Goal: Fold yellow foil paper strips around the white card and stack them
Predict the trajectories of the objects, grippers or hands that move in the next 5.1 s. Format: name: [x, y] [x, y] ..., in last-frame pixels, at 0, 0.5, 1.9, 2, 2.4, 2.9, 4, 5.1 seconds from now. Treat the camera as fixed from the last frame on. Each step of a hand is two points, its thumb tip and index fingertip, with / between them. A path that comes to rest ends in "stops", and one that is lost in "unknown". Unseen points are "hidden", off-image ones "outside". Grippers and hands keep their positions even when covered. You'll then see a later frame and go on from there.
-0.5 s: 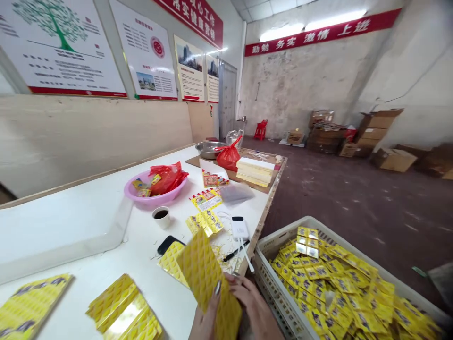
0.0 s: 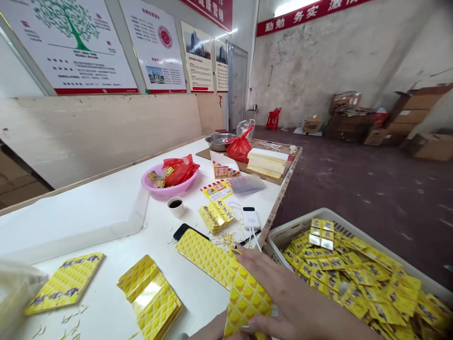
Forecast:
yellow patterned foil strip: [248, 302] [242, 316] [230, 253] [223, 254] [235, 264] [232, 291] [233, 309] [225, 277]
right hand: [250, 328]/[235, 258] [251, 323]/[229, 305] [240, 284]/[244, 302] [240, 280]/[240, 278] [245, 282]/[237, 274] [260, 295]/[247, 278] [254, 289]/[259, 264] [242, 294]/[252, 271]

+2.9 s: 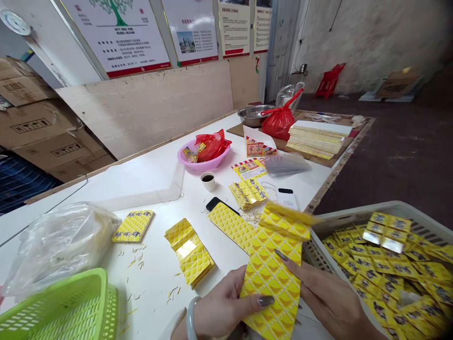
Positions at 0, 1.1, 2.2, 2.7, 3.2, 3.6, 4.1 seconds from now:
yellow patterned foil strip: [276, 272] [274, 288] [264, 255] [263, 262] [176, 223] [186, 253] [183, 257]
yellow patterned foil strip: [235, 228] [235, 228] [235, 228] [235, 228] [235, 228] [235, 228] [220, 251]
left hand: [278, 303]/[287, 284] [258, 264]/[235, 238] [254, 273]/[235, 245] [268, 313]/[261, 283] [181, 261]/[188, 274] [189, 277]/[191, 276] [177, 291]/[171, 274]
right hand: [301, 281]/[290, 261] [295, 274]/[303, 250] [280, 274]/[291, 255] [287, 291]/[285, 288] [198, 249]/[208, 257] [203, 267]/[207, 269] [243, 240]/[248, 231]

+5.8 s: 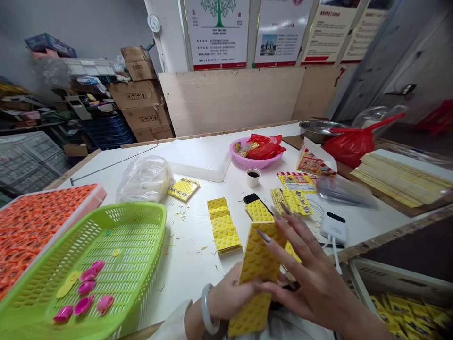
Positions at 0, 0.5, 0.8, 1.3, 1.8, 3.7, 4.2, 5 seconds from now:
yellow patterned foil strip: [259, 274] [265, 262] [271, 249] [275, 251] [276, 265] [279, 242] [297, 253] [316, 265]
left hand: [271, 282]/[284, 273] [276, 294]/[280, 267] [263, 263]/[279, 267] [267, 262]/[282, 278] [267, 264]/[283, 275] unknown
right hand: [267, 275]/[265, 243] [274, 250]/[282, 221] [272, 240]/[276, 220] [276, 238]/[284, 221] [280, 239]/[288, 221] [286, 234]/[286, 209] [309, 225]/[300, 216] [297, 284]/[272, 263]

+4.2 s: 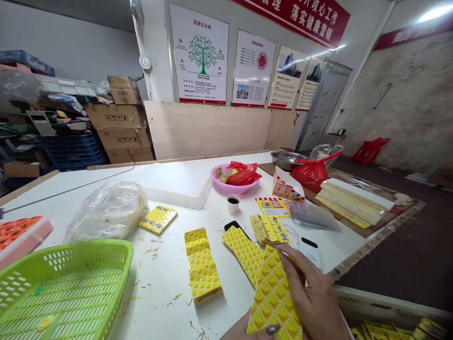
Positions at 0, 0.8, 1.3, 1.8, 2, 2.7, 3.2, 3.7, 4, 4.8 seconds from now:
yellow patterned foil strip: [275, 300] [281, 331] [272, 309] [272, 321] [263, 318] [278, 261] [268, 264] [265, 336] [275, 338] [272, 300]
right hand: [285, 260]/[276, 250] [279, 339]/[252, 313] unknown

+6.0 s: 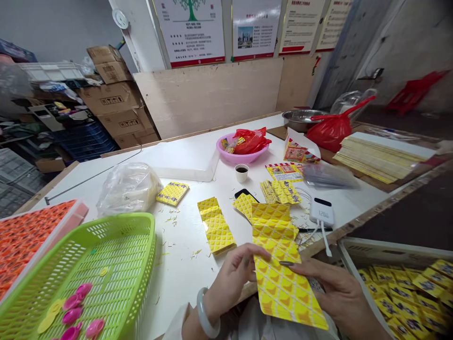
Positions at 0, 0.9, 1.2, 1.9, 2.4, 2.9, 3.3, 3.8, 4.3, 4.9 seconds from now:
yellow patterned foil strip: [282, 266] [270, 236] [263, 232] [265, 225] [263, 231] [243, 200] [214, 224] stops
yellow patterned foil strip: [246, 205] [246, 205] [246, 205] [246, 205] [246, 205] [246, 205] [246, 205] [254, 218] stops
left hand: [261, 270]/[267, 259] [256, 251]/[241, 226] [251, 247]/[237, 223] [270, 271]/[265, 260] [267, 283]/[258, 261] [237, 247]/[240, 258] [212, 238]/[215, 240] [204, 238]/[206, 236] [205, 237]/[202, 231] [206, 239]/[202, 231]
right hand: [293, 287]/[290, 269] [278, 259]/[293, 233] [287, 252]/[282, 239] [290, 272]/[284, 254] [278, 274]/[279, 264] [254, 243]/[258, 254] [223, 235]/[225, 241] [259, 226]/[269, 207] [262, 226]/[273, 208] [262, 228]/[272, 210]

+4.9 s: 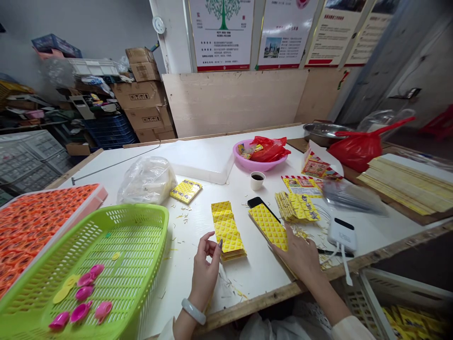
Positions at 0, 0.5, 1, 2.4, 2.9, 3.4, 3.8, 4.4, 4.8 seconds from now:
yellow patterned foil strip: [272, 231] [278, 222] [279, 247] hidden hidden outside outside outside [399, 278]
left hand: [219, 243]/[214, 234] [235, 243]/[226, 228] [284, 263]/[281, 245] outside outside [381, 338]/[338, 291] [373, 304]/[342, 272] [390, 330]/[392, 321] [342, 300]/[302, 247]
right hand: [274, 241]/[287, 224] [276, 236]/[293, 219] [264, 280]/[269, 249] outside unknown

